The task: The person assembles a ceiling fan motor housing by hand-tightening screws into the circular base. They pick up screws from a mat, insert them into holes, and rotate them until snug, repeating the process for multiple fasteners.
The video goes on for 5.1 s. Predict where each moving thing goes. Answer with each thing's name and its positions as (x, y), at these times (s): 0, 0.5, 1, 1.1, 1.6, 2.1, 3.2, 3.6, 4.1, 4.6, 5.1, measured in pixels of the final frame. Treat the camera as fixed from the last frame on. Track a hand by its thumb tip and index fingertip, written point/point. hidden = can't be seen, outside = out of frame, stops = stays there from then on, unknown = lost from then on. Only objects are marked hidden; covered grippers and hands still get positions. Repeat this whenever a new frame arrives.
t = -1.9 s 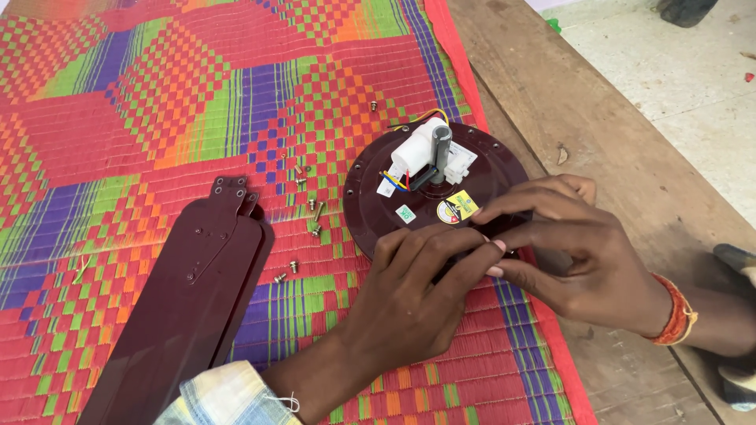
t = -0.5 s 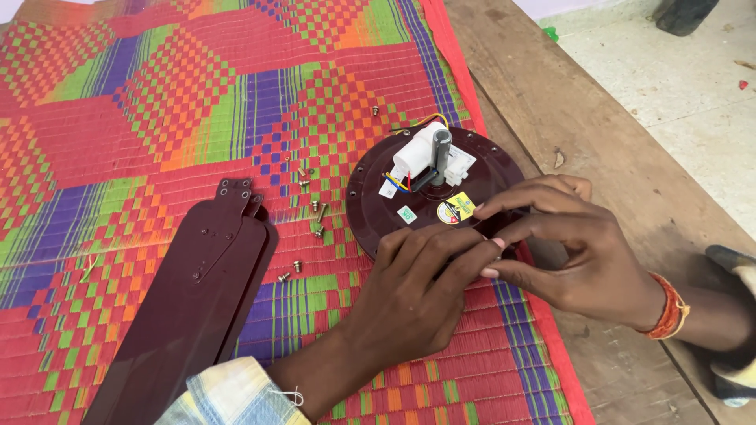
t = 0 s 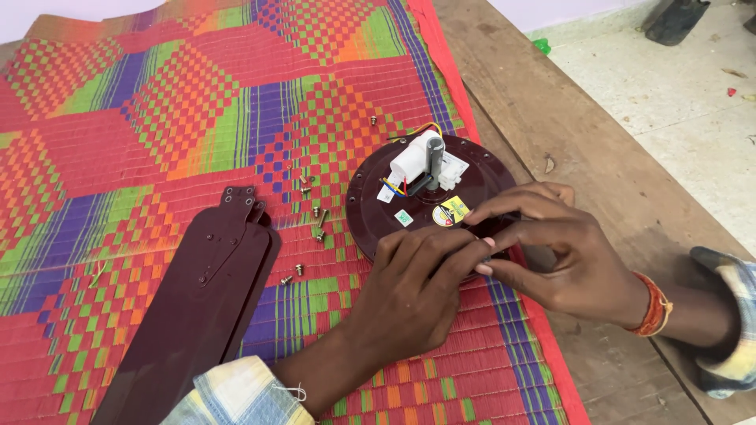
right hand: (488, 273)/(490, 254) (493, 275)/(488, 254) (491, 276)/(489, 254) (488, 273)/(490, 247) (490, 277)/(489, 249) (491, 275)/(493, 238) (489, 262)/(496, 238) (492, 262)/(483, 242) (488, 274)/(487, 239) (486, 269)/(485, 241) (491, 270)/(488, 248)

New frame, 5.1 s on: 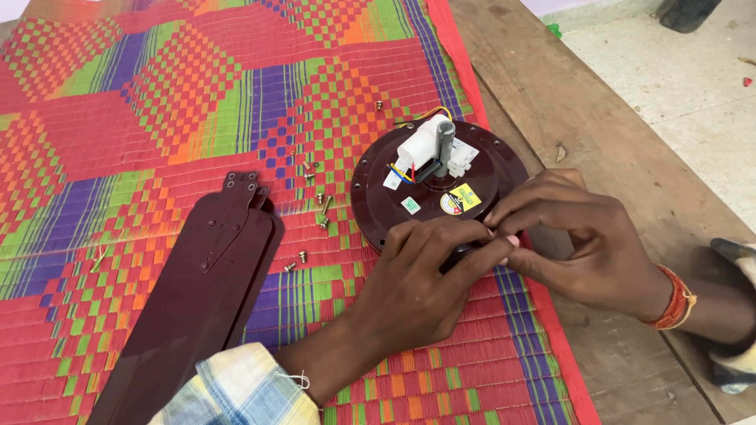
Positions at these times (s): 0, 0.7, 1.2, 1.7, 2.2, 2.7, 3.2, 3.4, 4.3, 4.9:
right hand: (504, 260)/(502, 237) (505, 262)/(496, 230) (507, 258)/(498, 228) (501, 259)/(500, 231) (505, 256)/(499, 229) (509, 261)/(495, 233) (506, 256)/(500, 229) (503, 254)/(500, 225) (502, 252)/(497, 223) (503, 256)/(507, 225)

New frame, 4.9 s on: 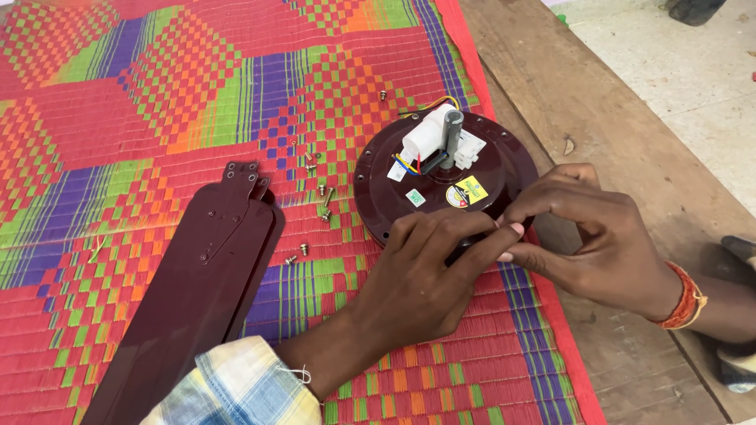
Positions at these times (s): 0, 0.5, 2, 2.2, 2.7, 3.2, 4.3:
right hand: (507, 257)/(512, 227) (506, 252)/(509, 224) (524, 245)/(503, 223) (517, 247)/(500, 222) (509, 256)/(504, 220) (521, 243)/(502, 221) (518, 242)/(502, 211)

